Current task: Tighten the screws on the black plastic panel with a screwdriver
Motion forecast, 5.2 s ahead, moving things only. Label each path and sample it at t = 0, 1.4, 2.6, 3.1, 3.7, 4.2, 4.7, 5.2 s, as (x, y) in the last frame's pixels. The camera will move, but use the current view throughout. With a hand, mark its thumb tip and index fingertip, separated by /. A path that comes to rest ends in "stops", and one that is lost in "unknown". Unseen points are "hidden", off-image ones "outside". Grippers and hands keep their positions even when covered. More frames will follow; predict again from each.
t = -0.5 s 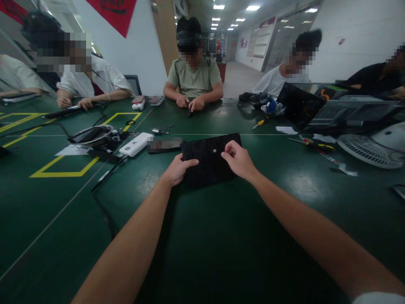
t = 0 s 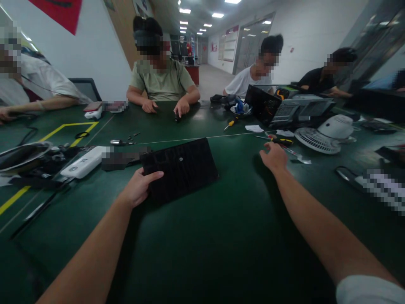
black plastic panel: (180, 171) (181, 170) (184, 161) (185, 162) (184, 163) (184, 162) (184, 162) (186, 158)
black and yellow screwdriver: (278, 141) (238, 148) (211, 144) (199, 146) (200, 147) (200, 147) (201, 147) (207, 142)
left hand: (166, 174)/(163, 167) (165, 171)/(162, 164) (171, 165)/(165, 158) (170, 165)/(165, 158) (169, 166)/(165, 158) (170, 166)/(165, 159) (170, 166)/(165, 159) (173, 162)/(168, 155)
right hand: (262, 151)/(263, 146) (235, 155)/(239, 149) (212, 148)/(211, 144) (206, 150)/(201, 147) unknown

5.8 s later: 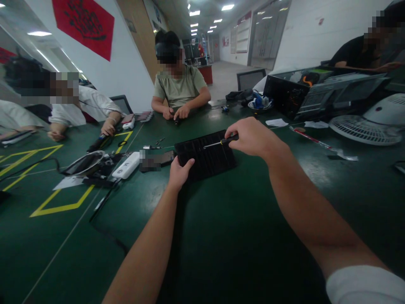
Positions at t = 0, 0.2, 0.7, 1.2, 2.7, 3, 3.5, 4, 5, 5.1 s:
right hand: (232, 142)/(225, 140) (231, 143)/(226, 140) (230, 143)/(227, 141) (230, 143)/(227, 141) (232, 143)/(225, 139) (231, 143)/(227, 139) (226, 141)/(233, 145) (230, 148)/(233, 143) stops

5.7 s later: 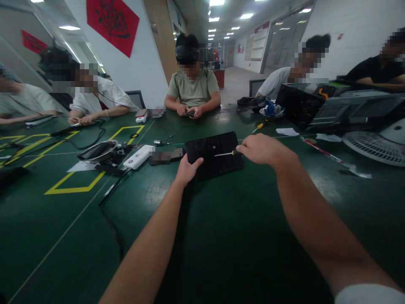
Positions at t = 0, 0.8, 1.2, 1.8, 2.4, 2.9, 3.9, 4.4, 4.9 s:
black and yellow screwdriver: (236, 152) (237, 144) (236, 146) (236, 147) (237, 149) (239, 145) stops
right hand: (237, 147)/(244, 153) (238, 144)/(240, 146) (238, 145)/(240, 148) (240, 151)/(240, 147) (237, 146)/(243, 152) (240, 147)/(244, 147) (239, 146)/(239, 143) stops

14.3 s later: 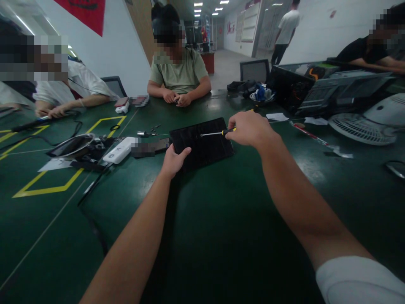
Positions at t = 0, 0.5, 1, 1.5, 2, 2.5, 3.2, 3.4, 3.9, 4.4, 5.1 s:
black plastic panel: (201, 144) (201, 144) (201, 145) (196, 149) stops
black and yellow screwdriver: (226, 132) (225, 132) (224, 132) (220, 138) (218, 141) (221, 138) (218, 140) (218, 141) stops
left hand: (191, 149)/(184, 143) (189, 146)/(184, 143) (188, 150)/(184, 144) (181, 152)/(179, 151) stops
right hand: (227, 136)/(229, 133) (226, 135)/(229, 134) (227, 136)/(229, 133) (222, 141)/(223, 138) (221, 143)/(222, 140) (225, 140)/(226, 137) (221, 143)/(223, 140) (221, 143)/(222, 140) (220, 142)/(225, 142) (220, 141)/(226, 146) (222, 147)/(225, 145)

